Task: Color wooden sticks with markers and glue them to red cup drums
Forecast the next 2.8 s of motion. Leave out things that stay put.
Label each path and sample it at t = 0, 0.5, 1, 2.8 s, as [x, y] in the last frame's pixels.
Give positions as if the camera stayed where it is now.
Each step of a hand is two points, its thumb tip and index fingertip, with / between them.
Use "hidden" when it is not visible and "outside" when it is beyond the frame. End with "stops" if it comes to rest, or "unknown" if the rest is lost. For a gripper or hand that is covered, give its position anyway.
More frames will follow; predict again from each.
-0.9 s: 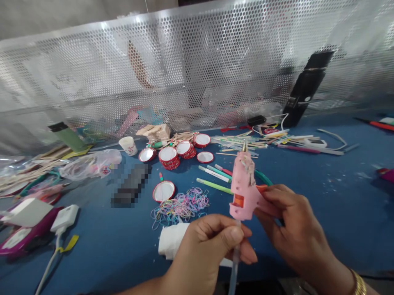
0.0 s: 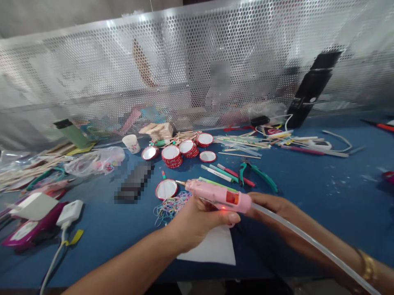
pink hot glue gun: [219, 197] [219, 186] [226, 188] [265, 189]
translucent glue stick: [311, 242] [259, 205] [260, 207] [330, 207]
left hand: [250, 218]/[243, 211] [234, 198]/[227, 197] [240, 203]/[230, 209] [279, 203]/[272, 201]
right hand: [246, 205]/[239, 212] [266, 215]/[264, 234] [264, 215]/[259, 221] [266, 231]/[262, 211]

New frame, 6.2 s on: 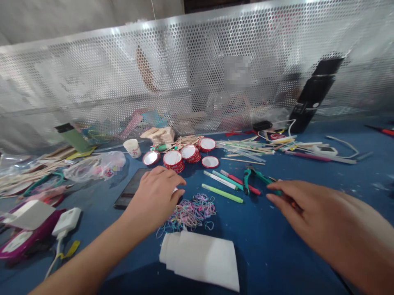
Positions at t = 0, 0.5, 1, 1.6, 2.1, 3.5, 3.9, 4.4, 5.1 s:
left hand: [183, 189]/[184, 189] [193, 217]/[188, 206] [178, 207]/[181, 211] [186, 213]/[185, 214] [184, 208]/[183, 208] [195, 197]/[194, 196] [192, 189]/[192, 193] [200, 200]/[194, 186] [190, 189]/[188, 191]
right hand: [275, 197]/[271, 189] [239, 167]/[239, 169] [210, 202]/[213, 202] [201, 199]/[205, 199] [209, 204]/[211, 207] [207, 190]/[199, 195] [216, 172]/[208, 169] [208, 182]/[200, 181] [211, 173]/[210, 173]

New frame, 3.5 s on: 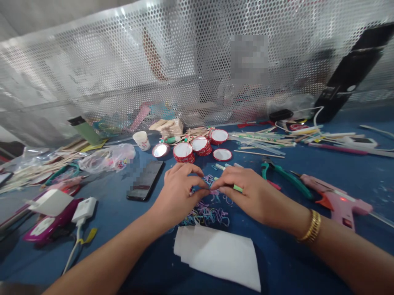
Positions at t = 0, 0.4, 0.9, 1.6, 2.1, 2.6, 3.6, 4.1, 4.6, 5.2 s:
left hand: [208, 190]/[207, 189] [204, 182]/[204, 186] [214, 193]/[206, 178] [202, 181]/[200, 184] [197, 179]/[202, 175] [197, 169]/[191, 184] [199, 172]/[203, 179] [194, 169]/[194, 178] [204, 172]/[205, 178] [207, 179]/[209, 165]
right hand: [222, 183]/[213, 188] [233, 164]/[223, 161] [223, 175]/[214, 173] [228, 164]/[225, 165] [232, 157]/[242, 177] [226, 165]/[241, 186] [209, 168]/[209, 154] [205, 173]/[196, 157] [199, 176]/[190, 167] [203, 167]/[200, 179]

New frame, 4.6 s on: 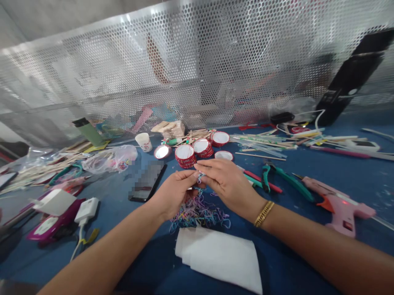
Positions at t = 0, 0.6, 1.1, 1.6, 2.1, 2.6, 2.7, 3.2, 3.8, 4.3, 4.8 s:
small tangle of colored rubber bands: [200, 177] [205, 172] [195, 168] [199, 179] [194, 176] [196, 175] [197, 175] [207, 175] [206, 178] [205, 180] [205, 182]
left hand: [206, 173]/[207, 179] [209, 180]/[211, 167] [193, 163]/[192, 177] [200, 173]/[196, 175] [191, 174]/[200, 165] [198, 166]/[197, 168] [197, 163]/[197, 170] [196, 160]/[205, 172] [202, 167]/[190, 187] [206, 174]/[203, 182] [201, 167]/[192, 190]
right hand: [201, 177]/[192, 168] [204, 169]/[202, 180] [226, 150]/[206, 159] [216, 159]/[210, 160] [221, 161]/[214, 153] [216, 157]/[218, 164] [217, 155]/[222, 167] [220, 156]/[211, 164] [219, 159]/[207, 165] [223, 152]/[208, 163] [217, 157]/[198, 166]

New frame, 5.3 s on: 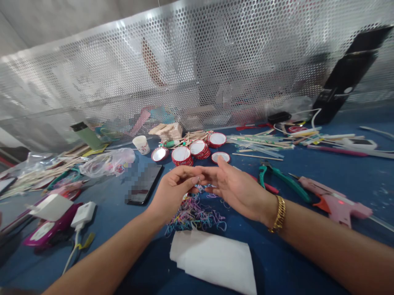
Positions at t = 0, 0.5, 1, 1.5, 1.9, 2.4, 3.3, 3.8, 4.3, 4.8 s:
left hand: [202, 177]/[200, 175] [205, 180]/[205, 171] [207, 188]/[202, 202] [201, 178]/[197, 196] [197, 177]/[194, 183] [190, 170]/[195, 194] [203, 181]/[200, 207] [202, 181]/[201, 209] [202, 185]/[197, 210] [199, 181]/[204, 201]
right hand: [217, 154]/[192, 171] [216, 154]/[194, 170] [203, 178]/[194, 193] [201, 180]/[206, 201] [205, 182]/[215, 202] [199, 179]/[202, 188] [209, 178]/[212, 188] [203, 178]/[203, 185] [205, 184]/[202, 192] [218, 157]/[226, 186]

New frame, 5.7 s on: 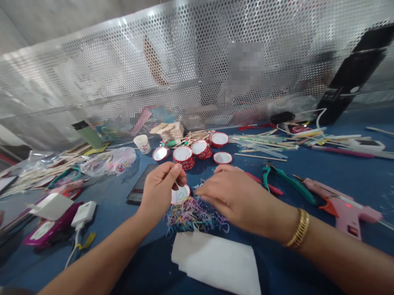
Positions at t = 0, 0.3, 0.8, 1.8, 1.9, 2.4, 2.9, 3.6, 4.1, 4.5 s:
thin wooden stick: [260, 157] [260, 157] [260, 157] [275, 161] [277, 161] [278, 161] [261, 165] [202, 181] [207, 173] [211, 174]
left hand: [186, 165]/[187, 184] [205, 190]/[212, 184] [208, 195]/[216, 199] [186, 174]/[185, 195] [192, 176]/[195, 191] [184, 166]/[190, 173] [175, 164]/[184, 171] [203, 185]/[203, 175] [195, 177]/[196, 180] [195, 179]/[194, 182]
right hand: [199, 193]/[206, 203] [242, 154]/[248, 156] [249, 161]/[243, 154] [239, 167]/[243, 171] [239, 167]/[244, 171] [238, 164]/[242, 168] [244, 163]/[245, 167] [222, 163]/[228, 169] [237, 152]/[237, 164] [240, 150]/[228, 170]

